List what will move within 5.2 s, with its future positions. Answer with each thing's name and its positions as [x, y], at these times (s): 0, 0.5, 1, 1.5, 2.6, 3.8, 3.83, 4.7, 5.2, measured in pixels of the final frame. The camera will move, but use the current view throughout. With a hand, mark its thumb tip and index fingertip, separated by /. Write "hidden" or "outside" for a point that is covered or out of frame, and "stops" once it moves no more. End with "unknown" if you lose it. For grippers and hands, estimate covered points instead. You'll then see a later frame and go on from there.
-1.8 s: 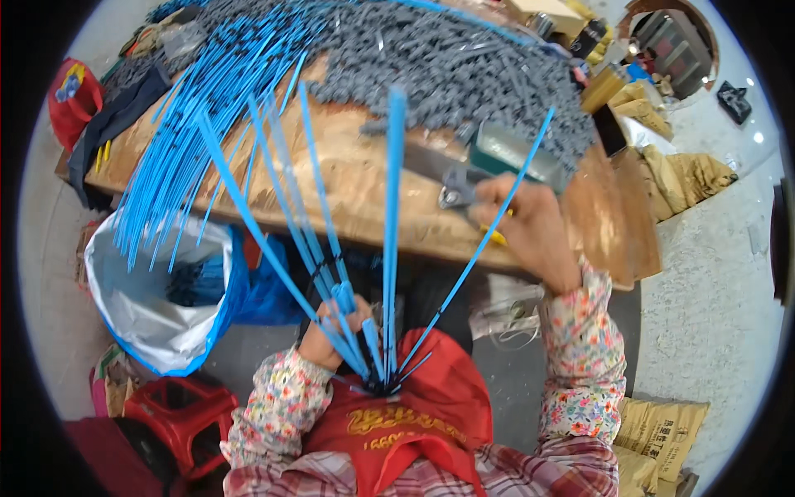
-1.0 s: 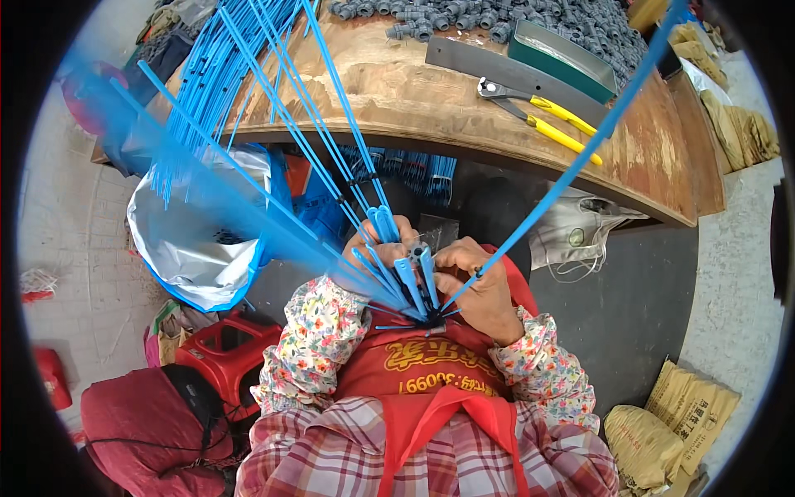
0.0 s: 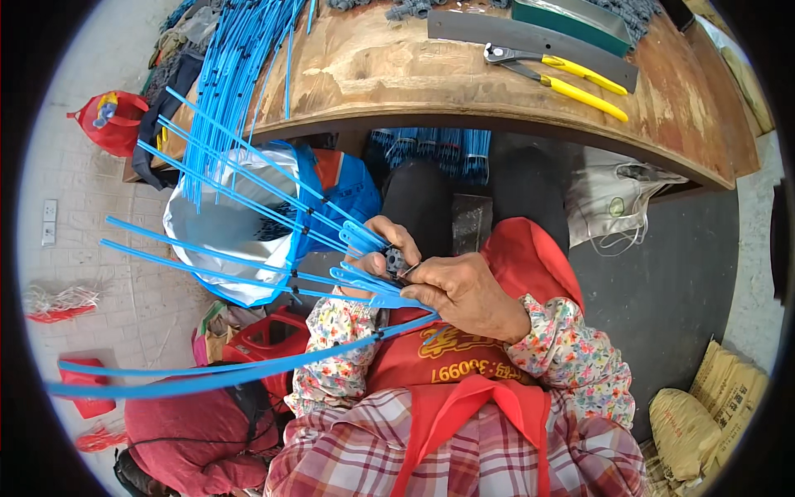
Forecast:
blue umbrella rib frame: [358, 255] [356, 260] [359, 260] [363, 261] [364, 265] [424, 233] [424, 232] [432, 240] [438, 248]
gray plastic notched hub: [396, 262] [396, 268] [403, 269] [403, 264] [405, 268] [444, 250] [445, 248] [454, 259] [455, 264]
left hand: [378, 256]/[398, 245] [379, 256]/[404, 256] [387, 258]/[403, 247] [388, 258]/[403, 246] [385, 269]/[400, 252] [441, 254]/[443, 187] [439, 257]/[442, 187] [448, 276]/[448, 212] [452, 294]/[471, 232]
right hand: [408, 294]/[417, 286] [409, 297]/[416, 291] [423, 277]/[427, 264] [426, 276]/[430, 264] [411, 290]/[430, 282] [447, 263]/[446, 244] [447, 262]/[446, 245] [453, 269]/[449, 249] [464, 280]/[455, 260]

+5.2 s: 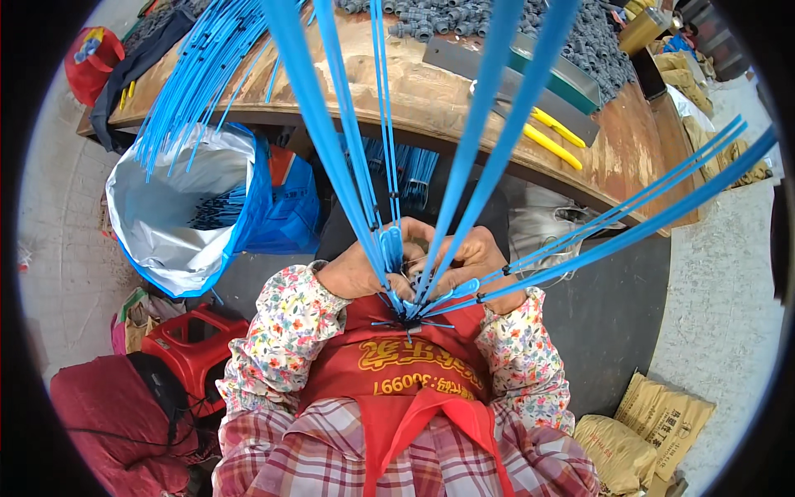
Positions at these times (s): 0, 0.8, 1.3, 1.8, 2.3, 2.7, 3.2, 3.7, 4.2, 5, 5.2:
blue umbrella rib frame: [404, 252] [446, 235] [467, 237] [493, 244] [492, 255] [487, 250] [497, 258] [530, 296] [528, 298] [508, 267] [513, 252]
gray plastic notched hub: [419, 270] [446, 251] [461, 257] [477, 271] [479, 276] [466, 272] [484, 290] [501, 305] [499, 306] hidden hidden
left hand: [416, 297]/[434, 243] [457, 272]/[439, 213] [445, 296]/[448, 229] [465, 288]/[461, 270] [472, 297]/[456, 277] [462, 282]/[446, 270] [453, 282]/[464, 276] [479, 324]/[480, 320] [482, 319]/[471, 319] [462, 287]/[446, 283] [431, 231]/[422, 236]
right hand: [427, 284]/[418, 265] [458, 274]/[468, 235] [455, 269]/[461, 243] [474, 276]/[477, 249] [471, 290]/[478, 261] [458, 290]/[469, 259] [471, 282]/[478, 254] [502, 321]/[505, 291] [502, 329]/[503, 295] [482, 303]/[484, 274] [488, 271]/[503, 248]

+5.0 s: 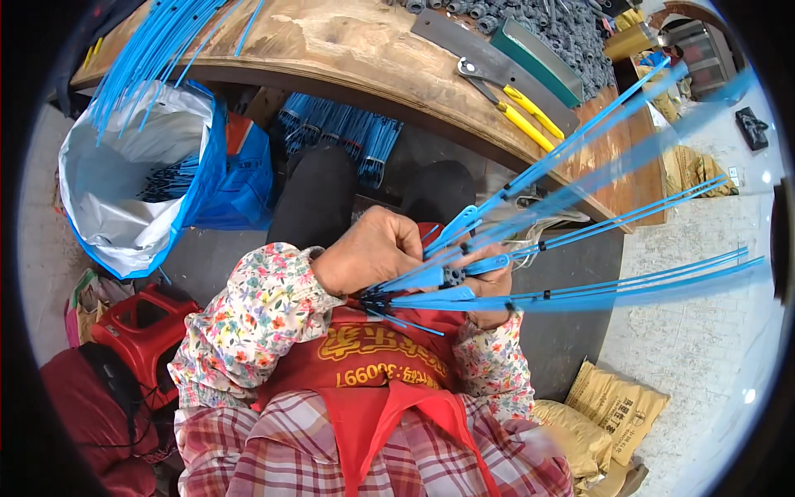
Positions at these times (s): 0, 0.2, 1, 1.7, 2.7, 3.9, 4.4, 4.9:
blue umbrella rib frame: [482, 255] [490, 241] [433, 169] [371, 158] [453, 223] [313, 165] [323, 178] [323, 191]
gray plastic notched hub: hidden hidden [423, 198] [369, 186] hidden hidden hidden [335, 216]
yellow-handled pliers: [507, 101] [507, 101] [507, 101] [507, 101] [507, 101] [508, 103] [506, 108] [396, 300]
left hand: [430, 273]/[413, 269] [402, 211]/[391, 216] [418, 252]/[405, 199] [383, 193]/[384, 185] [418, 254]/[421, 239] [317, 189]/[352, 185] [337, 223]/[372, 205] [326, 249]/[374, 233]
right hand: [454, 292]/[457, 261] [462, 259]/[480, 235] [415, 206]/[433, 185] [401, 268]/[418, 206] [444, 250]/[440, 235] [532, 136]/[550, 128] [518, 139]/[536, 136] [431, 328]/[380, 319]

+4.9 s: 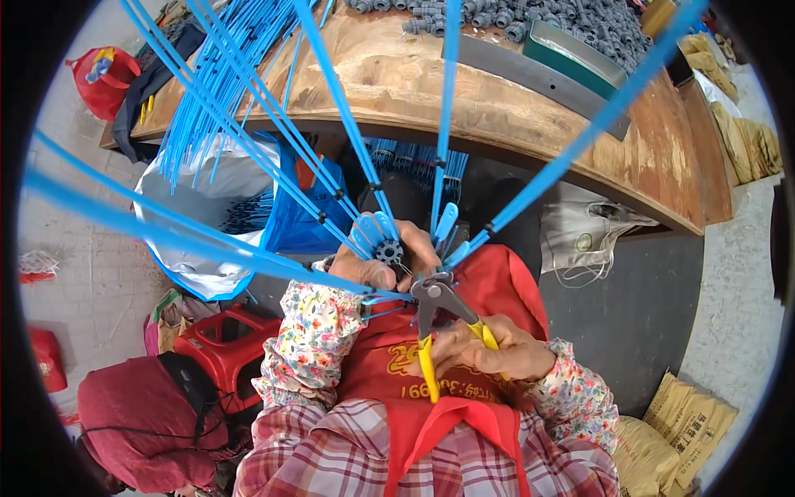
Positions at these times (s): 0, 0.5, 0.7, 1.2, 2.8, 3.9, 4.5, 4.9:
blue umbrella rib frame: [375, 230] [388, 237] [390, 231] [415, 222] [403, 209] [392, 219] [387, 229] [387, 224]
gray plastic notched hub: [389, 251] [397, 258] [399, 253] [414, 245] hidden hidden [398, 249] [398, 245]
yellow-handled pliers: [447, 326] [440, 336] [449, 333] [492, 288] [474, 285] [462, 303] [443, 318] [445, 315]
left hand: [379, 283]/[429, 262] [392, 300]/[438, 273] [400, 296]/[437, 266] [434, 278]/[444, 248] [421, 251]/[441, 230] [410, 266]/[435, 243] [401, 270]/[430, 242] [403, 266]/[429, 240]
right hand: [478, 352]/[435, 342] [489, 346]/[425, 362] [487, 338]/[443, 361] [485, 340]/[508, 292] [479, 319]/[493, 294] [460, 346]/[485, 304] [458, 344]/[451, 347] [466, 332]/[454, 350]

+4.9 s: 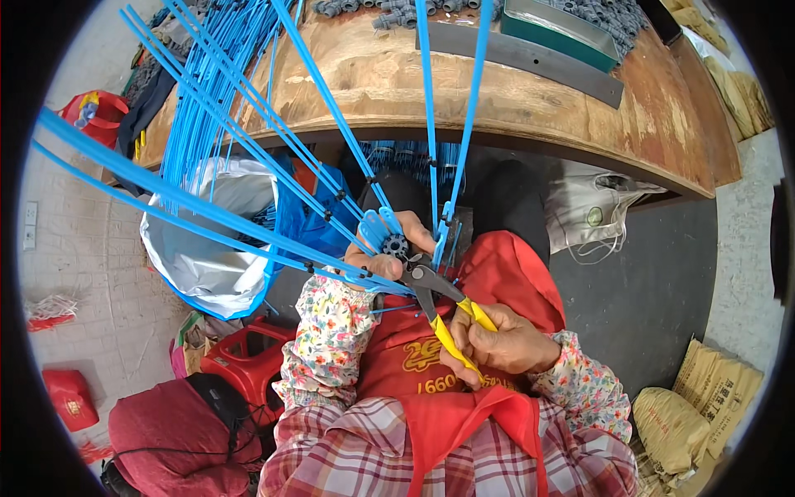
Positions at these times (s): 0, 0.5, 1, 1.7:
blue umbrella rib frame: [381, 226] [394, 234] [406, 222] [329, 215]
gray plastic notched hub: [395, 246] [405, 252] [422, 243] hidden
yellow-handled pliers: [448, 313] [467, 315] [495, 292] [511, 82]
left hand: [401, 267]/[427, 236] [419, 285]/[436, 247] [439, 268]/[450, 240] [314, 219]/[349, 181]
right hand: [473, 327]/[464, 346] [482, 339]/[481, 343] [497, 327]/[507, 309] [502, 154]/[519, 103]

